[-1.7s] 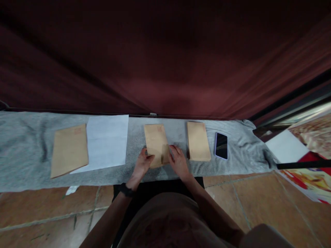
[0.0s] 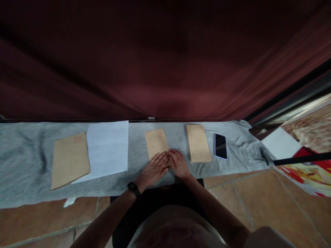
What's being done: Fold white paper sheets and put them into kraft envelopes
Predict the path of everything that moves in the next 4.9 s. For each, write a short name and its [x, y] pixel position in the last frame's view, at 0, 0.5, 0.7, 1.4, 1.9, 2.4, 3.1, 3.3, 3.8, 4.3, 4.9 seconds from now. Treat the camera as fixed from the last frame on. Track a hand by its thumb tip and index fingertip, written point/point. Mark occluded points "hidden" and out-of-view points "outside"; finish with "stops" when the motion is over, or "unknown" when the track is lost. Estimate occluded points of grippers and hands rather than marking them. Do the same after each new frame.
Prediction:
left hand: [168, 169]/[170, 157] [168, 178]/[171, 165] [168, 178]/[171, 165] [168, 178]/[172, 167] [168, 178]/[172, 167] [168, 177]/[171, 164] [166, 181]/[170, 168] [161, 185]/[166, 171] [158, 154]/[161, 145] [160, 147]/[159, 139] [159, 147]/[159, 138]
right hand: [172, 159]/[166, 153] [157, 144]/[155, 137] [157, 139]/[155, 132] [164, 149]/[159, 143] [165, 136]/[163, 131] [163, 137]/[161, 131] [167, 161]/[161, 153] [169, 172]/[163, 162] [171, 174]/[166, 163] [171, 166]/[168, 157] [167, 168]/[164, 164]

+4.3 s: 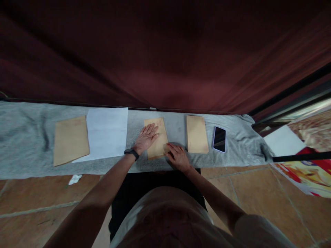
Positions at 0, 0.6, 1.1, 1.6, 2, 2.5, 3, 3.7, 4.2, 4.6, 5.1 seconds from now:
right hand: [167, 155]/[165, 146] [163, 156]/[161, 153] [163, 157]/[159, 156] [161, 156]/[157, 154] [162, 157]/[157, 154] [162, 158]/[158, 157] [162, 158]/[157, 156] [164, 158]/[160, 154] [166, 160]/[162, 154] [169, 159]/[163, 155] [167, 158]/[164, 154]

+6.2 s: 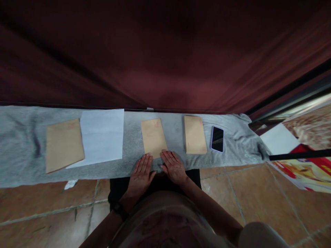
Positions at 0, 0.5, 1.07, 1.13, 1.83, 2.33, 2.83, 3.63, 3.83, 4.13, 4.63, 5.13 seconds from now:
left hand: [154, 171]/[153, 158] [149, 161]/[151, 154] [157, 151]/[149, 140] [157, 149]/[151, 139] [155, 156]/[153, 152] [147, 151]/[147, 150] [163, 132]/[164, 124] [164, 162]/[168, 152] [163, 171]/[166, 157] [161, 160]/[166, 150] [164, 134]/[163, 125] [163, 145]/[166, 135]
right hand: [161, 166]/[160, 155] [161, 165]/[157, 154] [163, 156]/[158, 147] [164, 152]/[160, 147] [164, 155]/[159, 159] [166, 166]/[161, 158] [166, 166]/[161, 158] [167, 165]/[162, 159] [168, 165]/[164, 159] [168, 165]/[163, 160] [166, 166]/[162, 157] [167, 165]/[162, 156]

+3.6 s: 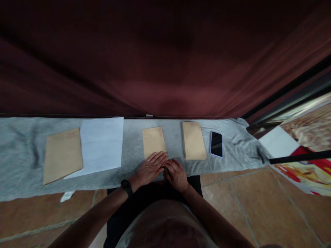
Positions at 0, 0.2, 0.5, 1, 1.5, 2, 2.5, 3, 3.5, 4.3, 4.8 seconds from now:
left hand: [163, 169]/[168, 158] [163, 178]/[166, 163] [161, 167]/[166, 156] [163, 141]/[163, 131] [163, 152]/[166, 141] [159, 179]/[163, 165] [154, 184]/[154, 168] [158, 165]/[159, 159] [154, 155]/[153, 158] [164, 173]/[165, 159] [159, 175]/[162, 161]
right hand: [167, 172]/[162, 166] [168, 171]/[163, 166] [168, 172]/[163, 167] [166, 172]/[161, 164] [166, 172]/[162, 163] [165, 173]/[161, 164] [170, 173]/[167, 163] [169, 159]/[165, 159] [165, 156]/[162, 157] [169, 162]/[168, 157] [163, 174]/[162, 162]

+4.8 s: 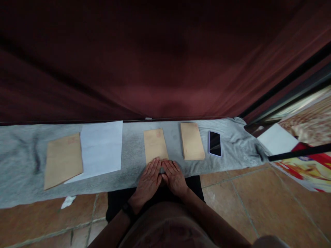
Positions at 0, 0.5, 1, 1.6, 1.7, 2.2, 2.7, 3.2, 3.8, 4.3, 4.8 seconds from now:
kraft envelope: [156, 147] [155, 150] [155, 149] [156, 149] [156, 149] [156, 148] [156, 149] [156, 148] [156, 148] [156, 146] [163, 146]
left hand: [159, 176]/[161, 163] [166, 147]/[167, 137] [164, 143]/[165, 135] [163, 138]/[163, 131] [163, 138]/[163, 131] [162, 163]/[165, 153] [155, 181]/[155, 166] [154, 182]/[154, 167] [152, 165]/[148, 160] [159, 160]/[151, 150] [160, 160]/[157, 160]
right hand: [162, 176]/[161, 164] [161, 176]/[161, 163] [162, 176]/[161, 163] [162, 175]/[161, 163] [162, 175]/[161, 163] [162, 175]/[162, 164] [163, 175]/[165, 163] [160, 177]/[160, 165] [164, 174]/[163, 163] [163, 166]/[162, 159] [164, 158]/[156, 164]

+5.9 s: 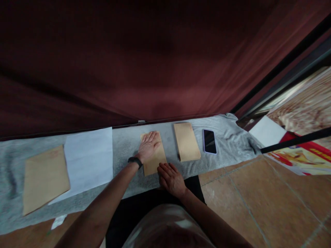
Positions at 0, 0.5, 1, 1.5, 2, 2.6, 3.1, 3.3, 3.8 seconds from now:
kraft envelope: [154, 153] [153, 151] [153, 151] [154, 152] [153, 152] [152, 150] [141, 142] [146, 152] [150, 152]
left hand: [159, 143]/[158, 134] [162, 159]/[165, 149] [160, 185]/[161, 172] [162, 184]/[163, 170] [163, 183]/[164, 170] [160, 171]/[160, 166] [142, 157]/[144, 157] [148, 164]/[150, 165] [159, 176]/[161, 170]
right hand: [161, 178]/[157, 169] [163, 178]/[158, 170] [157, 165]/[154, 157] [153, 145]/[155, 136] [163, 166]/[160, 156] [165, 153]/[162, 153] [160, 153]/[156, 153] [160, 159]/[156, 157] [166, 164]/[163, 158]

